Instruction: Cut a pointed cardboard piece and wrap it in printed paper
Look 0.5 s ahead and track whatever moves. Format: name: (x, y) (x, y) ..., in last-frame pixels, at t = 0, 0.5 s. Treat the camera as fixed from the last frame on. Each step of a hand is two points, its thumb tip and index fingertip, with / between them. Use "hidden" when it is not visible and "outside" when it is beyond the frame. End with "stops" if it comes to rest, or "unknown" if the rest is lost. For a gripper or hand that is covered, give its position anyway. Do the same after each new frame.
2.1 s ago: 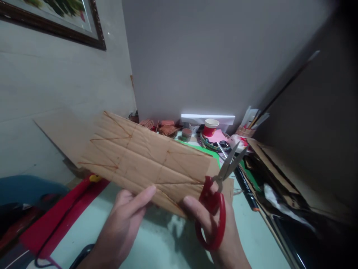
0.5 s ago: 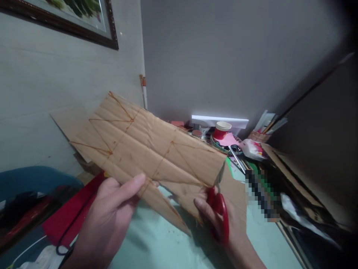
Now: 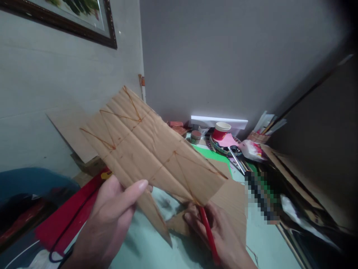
red-handled scissors: (205, 220) (217, 196)
small triangular cardboard offcut: (181, 223) (198, 216)
left hand: (151, 175)/(145, 171) (142, 173)/(136, 173)
right hand: (185, 215)/(200, 220) (197, 198)/(206, 207)

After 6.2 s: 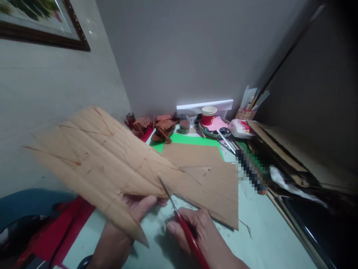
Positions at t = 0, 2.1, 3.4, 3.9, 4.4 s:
cardboard piece with zigzag markings: (103, 164) (113, 174) hidden hidden (109, 169)
red-handled scissors: (178, 215) (177, 222) (175, 225) (175, 225) (172, 222)
left hand: (154, 195)/(158, 196) (140, 191)/(131, 175) unknown
right hand: (167, 224)/(184, 239) (163, 246)/(185, 246) (168, 242)/(179, 251) (164, 246)/(182, 250) (159, 239)/(181, 246)

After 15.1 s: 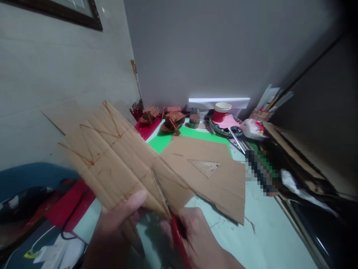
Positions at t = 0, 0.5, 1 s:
cardboard piece with zigzag markings: hidden (76, 138) (137, 155)
red-handled scissors: (172, 218) (190, 206) (211, 192)

